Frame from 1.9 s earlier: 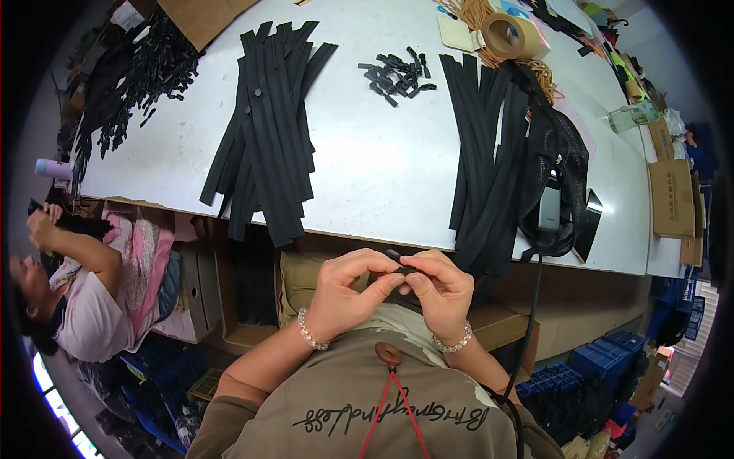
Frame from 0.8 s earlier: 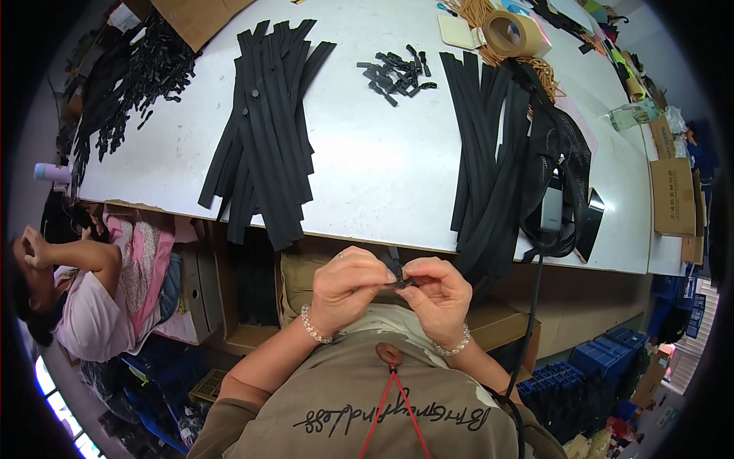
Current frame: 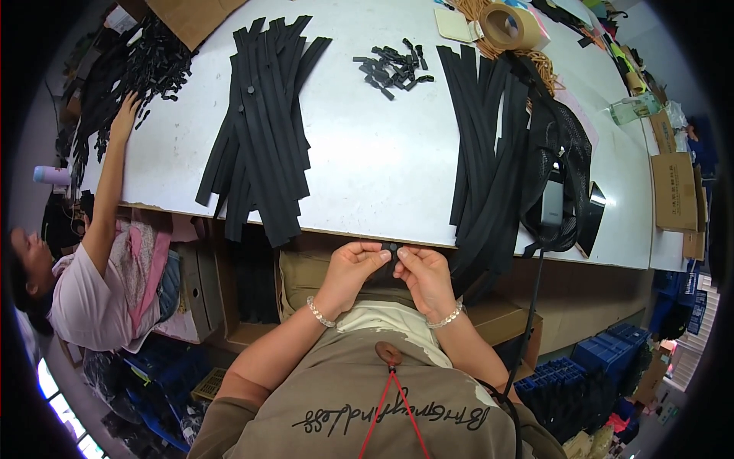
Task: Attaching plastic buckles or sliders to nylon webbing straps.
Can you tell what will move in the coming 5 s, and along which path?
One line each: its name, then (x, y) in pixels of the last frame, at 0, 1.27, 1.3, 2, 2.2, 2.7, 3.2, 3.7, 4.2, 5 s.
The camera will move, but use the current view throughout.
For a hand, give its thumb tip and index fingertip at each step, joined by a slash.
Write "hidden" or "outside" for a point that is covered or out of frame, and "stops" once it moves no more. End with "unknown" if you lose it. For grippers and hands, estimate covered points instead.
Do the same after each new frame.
black zipper tape strip: (387, 264) (386, 269) (387, 270) (392, 276) (395, 279) (397, 289) (392, 292) (392, 291) (385, 270) (387, 273)
black zipper slider with pull tab: (392, 248) (394, 251) (394, 251) (395, 258) (399, 260) (400, 270) (403, 270) (397, 269) (393, 252) (393, 251)
left hand: (386, 256)/(384, 252) (385, 253)/(387, 250) (385, 252)/(387, 250) (387, 268)/(387, 262) (390, 270)/(389, 265) (394, 287)/(392, 278) (385, 283)/(392, 277) (385, 285)/(390, 281) (383, 253)/(385, 252) (383, 252)/(386, 250)
right hand: (403, 252)/(399, 252) (404, 252)/(402, 251) (404, 251)/(402, 251) (406, 266)/(405, 260) (406, 270)/(409, 263) (408, 281)/(410, 275) (402, 291)/(407, 284) (404, 284)/(402, 280) (403, 257)/(400, 258) (404, 252)/(402, 251)

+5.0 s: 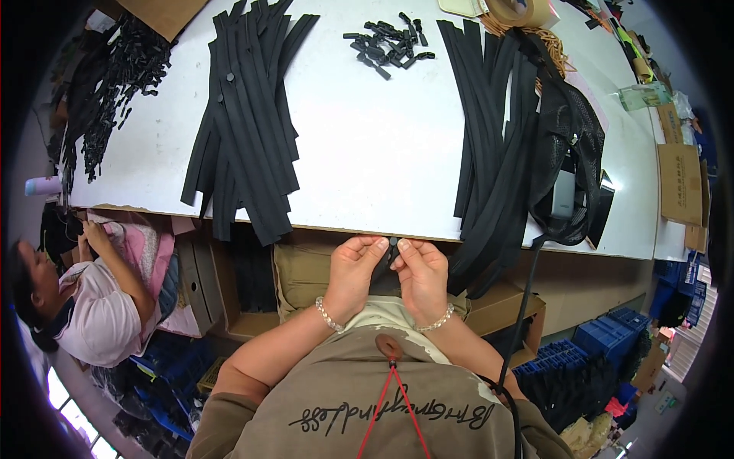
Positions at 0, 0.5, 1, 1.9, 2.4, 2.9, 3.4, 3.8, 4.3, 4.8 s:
black zipper tape strip: (387, 266) (386, 265) (393, 278) (391, 266) (386, 262) (386, 269) (387, 251) (391, 232) (384, 249) (393, 277)
left hand: (383, 245)/(386, 242) (381, 248)/(383, 245) (386, 266)/(384, 261) (386, 256)/(386, 249) (383, 243)/(387, 241) (377, 245)/(385, 246) (394, 202)/(397, 201) (399, 171)/(398, 166) (389, 207)/(383, 219) (401, 209)/(391, 232)

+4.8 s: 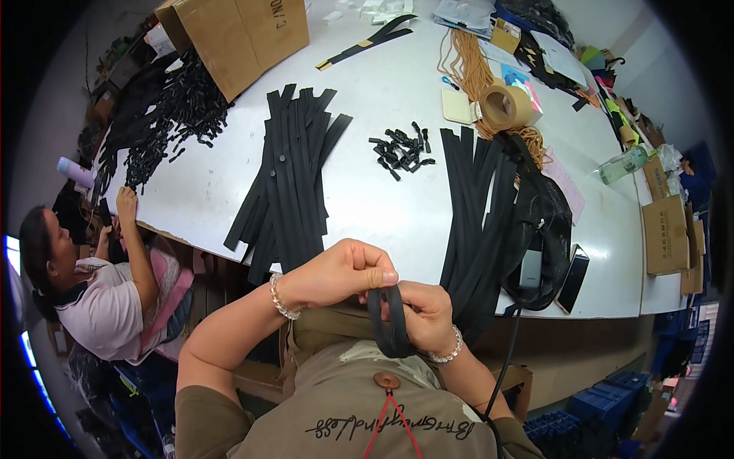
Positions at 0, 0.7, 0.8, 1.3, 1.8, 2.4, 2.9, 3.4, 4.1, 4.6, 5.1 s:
black zipper tape strip: (389, 321) (386, 301) (385, 301) (384, 302) (395, 300) (396, 305) (397, 317) (397, 325) (401, 329) (395, 337) (386, 340)
left hand: (397, 275)/(390, 290) (396, 280)/(405, 280) (395, 281)/(405, 280) (396, 280)/(406, 278) (401, 305)/(407, 277) (401, 312)/(405, 283) (406, 330)/(422, 295) (404, 325)/(412, 279) (408, 321)/(417, 283) (400, 319)/(403, 295) (392, 315)/(391, 295)

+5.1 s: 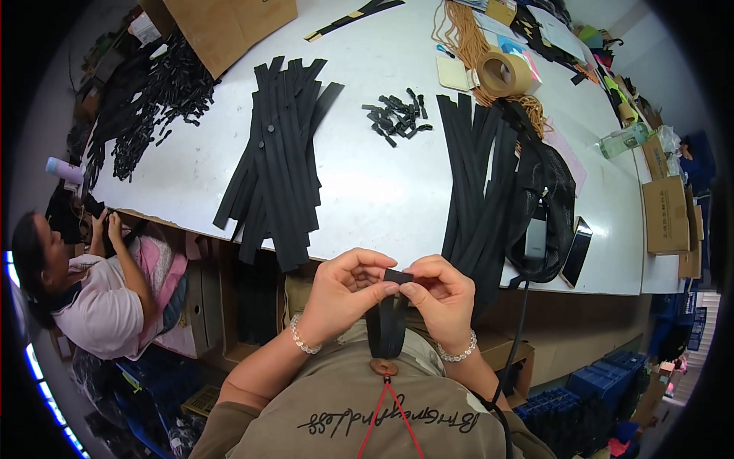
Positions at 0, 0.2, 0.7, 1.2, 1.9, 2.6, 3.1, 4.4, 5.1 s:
black zipper tape strip: (388, 316) (390, 317) (388, 318) (386, 315) (391, 319) (393, 317) (392, 320) (391, 332) (381, 335)
left hand: (393, 288)/(392, 267) (397, 293)/(393, 277) (391, 291)/(389, 277) (390, 289)/(395, 266) (391, 293)/(398, 274) (390, 287)/(390, 269) (392, 287)/(393, 280) (384, 301)/(387, 293) (384, 301)/(386, 298)
right hand: (406, 288)/(409, 273) (408, 288)/(411, 278) (408, 288)/(403, 275) (401, 292)/(397, 273) (400, 284)/(399, 277) (400, 283)/(398, 281) (404, 286)/(405, 279) (395, 301)/(397, 286) (395, 303)/(397, 292)

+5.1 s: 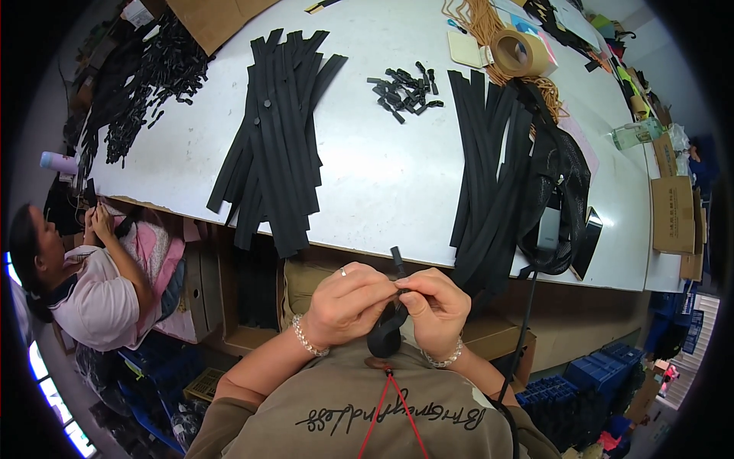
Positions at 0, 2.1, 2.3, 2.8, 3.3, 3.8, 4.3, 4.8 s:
black zipper tape strip: (387, 329) (391, 333) (393, 333) (391, 319) (394, 315) (386, 320) (388, 308) (388, 308)
black zipper slider with pull tab: (399, 265) (400, 280) (402, 281) (394, 280) (396, 274) (393, 280) (392, 263) (392, 264)
left hand: (390, 292)/(393, 290) (402, 305)/(401, 293) (402, 304)/(396, 294) (389, 286)/(388, 285) (389, 279)/(390, 280) (390, 290)/(390, 289) (386, 266)/(387, 264) (383, 265)/(389, 265)
right hand: (402, 294)/(405, 283) (412, 296)/(413, 291) (411, 296)/(412, 291) (403, 287)/(401, 285) (406, 279)/(405, 275) (405, 284)/(403, 283) (403, 265)/(398, 264) (402, 267)/(398, 269)

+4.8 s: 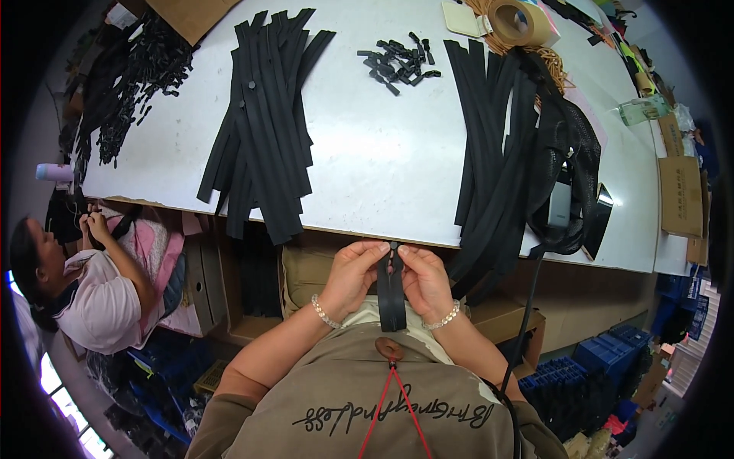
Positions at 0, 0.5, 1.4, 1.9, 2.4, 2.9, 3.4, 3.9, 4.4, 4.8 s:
black zipper tape strip: (391, 293) (385, 293) (389, 312) (389, 312) (394, 295) (391, 293) (391, 295) (397, 304) (395, 299) (394, 296)
black zipper slider with pull tab: (393, 246) (393, 247) (401, 261) (401, 262) (395, 248) (395, 246) (392, 246) (408, 256) (410, 247) (402, 243)
left hand: (384, 247)/(391, 247) (383, 246)/(392, 249) (388, 276)/(389, 272) (387, 273)/(388, 266) (385, 251)/(391, 252) (385, 248)/(393, 249) (383, 250)/(389, 252) (397, 266)/(398, 253) (394, 261)/(397, 253) (392, 253)/(391, 241)
right hand: (404, 249)/(400, 251) (407, 248)/(405, 257) (408, 278)/(410, 271) (407, 282)/(409, 274) (406, 251)/(399, 252) (404, 250)/(401, 250) (402, 249)/(398, 252) (418, 268)/(419, 262) (417, 262)/(422, 255) (413, 254)/(415, 246)

